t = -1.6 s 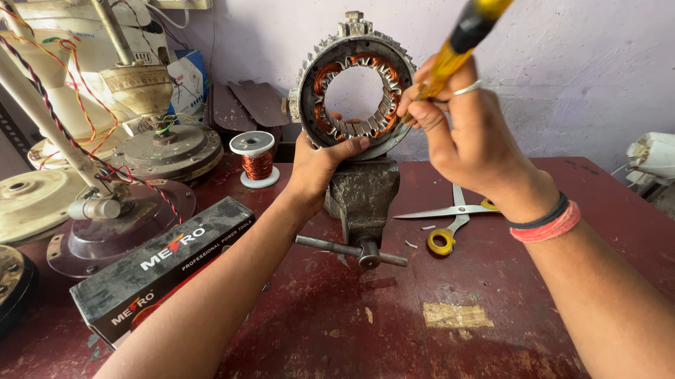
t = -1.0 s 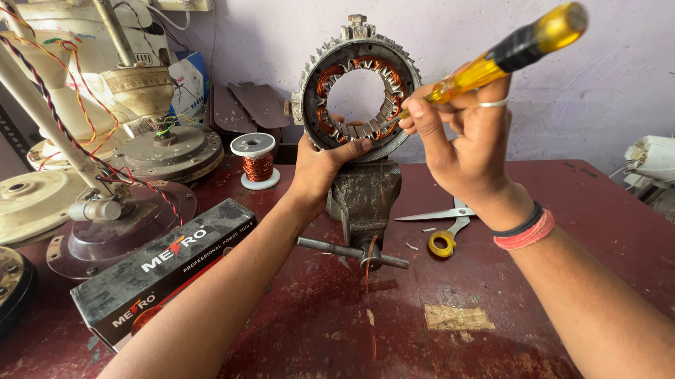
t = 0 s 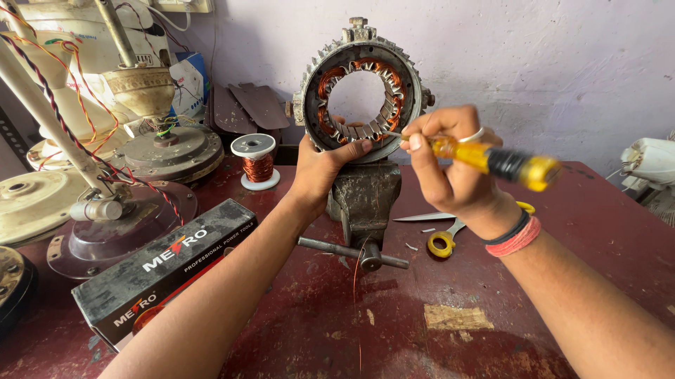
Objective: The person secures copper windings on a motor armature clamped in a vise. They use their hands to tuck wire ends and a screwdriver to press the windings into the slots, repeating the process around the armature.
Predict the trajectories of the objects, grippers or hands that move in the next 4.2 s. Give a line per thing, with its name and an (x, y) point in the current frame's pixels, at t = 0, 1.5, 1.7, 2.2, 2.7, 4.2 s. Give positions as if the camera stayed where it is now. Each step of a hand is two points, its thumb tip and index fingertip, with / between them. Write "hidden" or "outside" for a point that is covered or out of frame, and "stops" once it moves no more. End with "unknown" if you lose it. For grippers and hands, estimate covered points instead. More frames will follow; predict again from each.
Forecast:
yellow-handled screwdriver: (462, 152) (422, 172) (431, 177) (446, 178) (431, 186) (477, 134)
right hand: (417, 133)/(430, 129) (390, 153)/(401, 149) (394, 156)/(406, 155) (406, 156)/(413, 153) (396, 169)/(413, 165) (421, 135)/(424, 136)

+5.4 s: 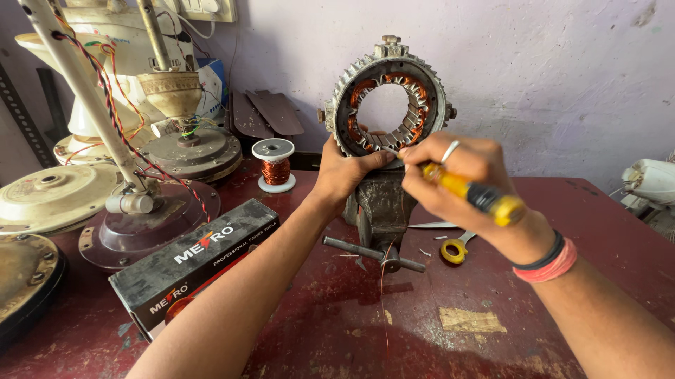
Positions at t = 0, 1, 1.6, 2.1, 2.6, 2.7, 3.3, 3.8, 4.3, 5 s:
yellow-handled screwdriver: (450, 182) (500, 145) (467, 81) (463, 91) (453, 133) (475, 158) (589, 67) (439, 192) (443, 206) (443, 206)
right hand: (406, 166)/(411, 162) (435, 135)/(437, 128) (427, 116)/(436, 109) (417, 121)/(434, 115) (417, 141)/(428, 134) (427, 150)/(436, 144) (533, 84)/(537, 90) (444, 197)/(451, 196) (419, 132)/(402, 117) (402, 153)/(402, 127)

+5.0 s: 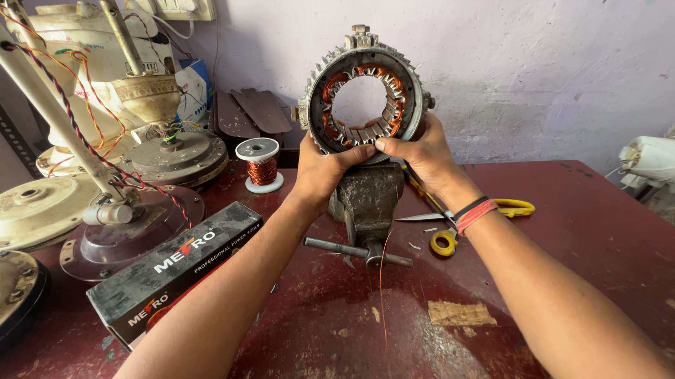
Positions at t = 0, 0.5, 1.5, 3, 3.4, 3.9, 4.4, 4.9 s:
loose strand of copper wire: (381, 268) (381, 268) (377, 275) (393, 242) (393, 242) (393, 242) (393, 242) (385, 269)
left hand: (370, 149)/(354, 127) (370, 152)/(358, 127) (371, 152)/(360, 131) (373, 151)/(362, 130) (372, 150)/(354, 128) (373, 150)/(352, 122) (270, 85)/(257, 85) (355, 174)/(393, 143)
right hand: (380, 144)/(380, 118) (418, 159)/(435, 155) (380, 221)/(389, 216) (384, 136)/(378, 113) (382, 143)/(384, 113) (395, 140)/(421, 141) (405, 204)/(380, 173) (394, 228)/(383, 214)

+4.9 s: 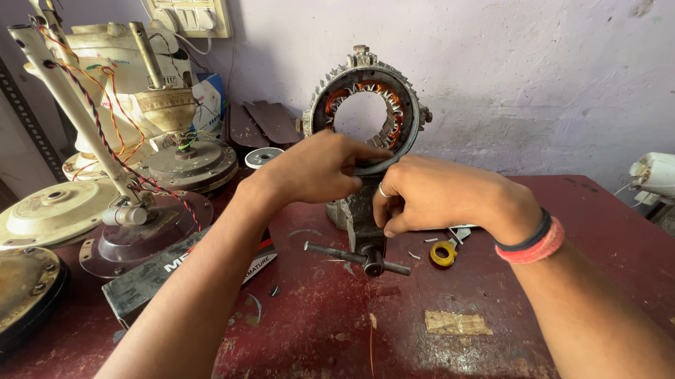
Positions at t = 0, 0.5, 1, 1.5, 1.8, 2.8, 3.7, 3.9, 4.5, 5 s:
loose strand of copper wire: (374, 272) (374, 256) (381, 247) (390, 251) (397, 250) (405, 246) (385, 264) (386, 259) (396, 254) (396, 265)
left hand: (352, 182)/(390, 153) (366, 186)/(380, 164) (364, 175)/(364, 159) (358, 180)/(370, 137) (367, 181)/(381, 140) (358, 183)/(381, 167) (352, 185)/(373, 155) (351, 182)/(370, 152) (349, 181)/(365, 134) (354, 179)/(363, 140)
right hand: (388, 234)/(379, 221) (381, 183)/(372, 173) (377, 132)/(376, 126) (411, 159)/(408, 156) (415, 186)/(417, 178) (396, 155)/(388, 148) (377, 136)/(368, 131) (377, 136)/(369, 132) (391, 138)/(387, 130) (398, 142)/(372, 127)

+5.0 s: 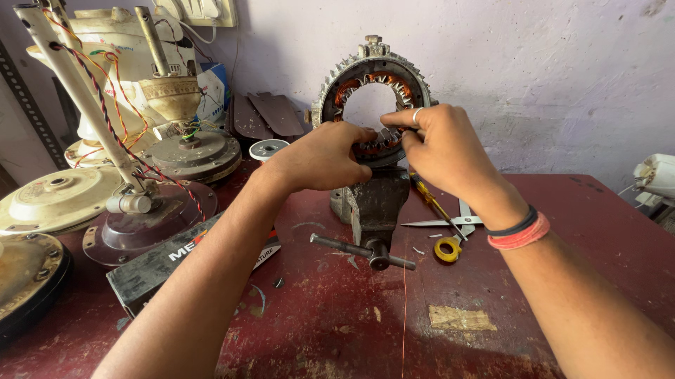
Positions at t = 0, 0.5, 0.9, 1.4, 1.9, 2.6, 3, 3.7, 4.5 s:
loose strand of copper wire: (407, 258) (406, 269) (400, 269) (398, 279) (392, 266) (382, 243) (442, 261) (392, 228) (410, 267)
left hand: (364, 172)/(374, 132) (350, 152)/(374, 138) (348, 160)/(371, 144) (355, 163)/(362, 154) (352, 162)/(351, 157) (350, 167)/(352, 159) (350, 168)/(353, 159) (350, 173)/(352, 160) (348, 173)/(357, 160)
right hand: (409, 135)/(384, 119) (410, 139)/(381, 122) (404, 141)/(376, 124) (395, 144)/(377, 117) (400, 266)/(395, 241) (407, 233)/(391, 251) (429, 137)/(415, 146) (394, 169)/(397, 162) (387, 127)/(386, 124)

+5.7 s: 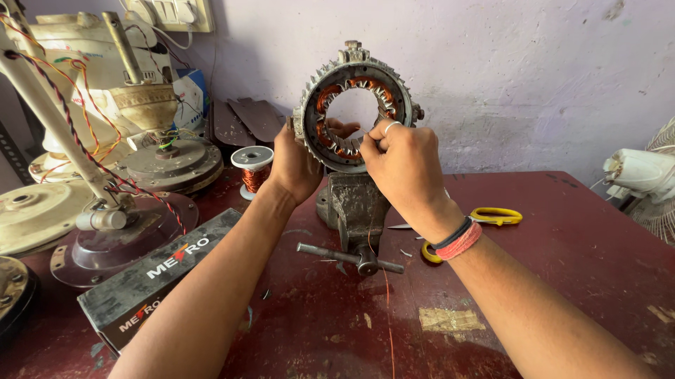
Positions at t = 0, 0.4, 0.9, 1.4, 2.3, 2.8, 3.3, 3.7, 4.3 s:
loose strand of copper wire: (385, 274) (385, 275) (400, 260) (414, 250) (388, 249) (386, 254) (381, 245) (375, 246) (375, 249)
left hand: (301, 112)/(338, 122) (304, 113)/(337, 120) (298, 112)/(344, 115) (284, 108)/(350, 126) (315, 121)/(339, 122) (308, 136)/(342, 120) (347, 162)/(334, 114) (347, 159)/(332, 119) (333, 159)/(346, 125)
right hand: (366, 135)/(371, 141) (365, 133)/(371, 143) (380, 146)/(382, 143) (392, 163)/(383, 161) (380, 185)/(385, 180) (383, 195)/(392, 193) (379, 171)/(383, 173) (372, 157)/(376, 157) (364, 149)/(367, 151)

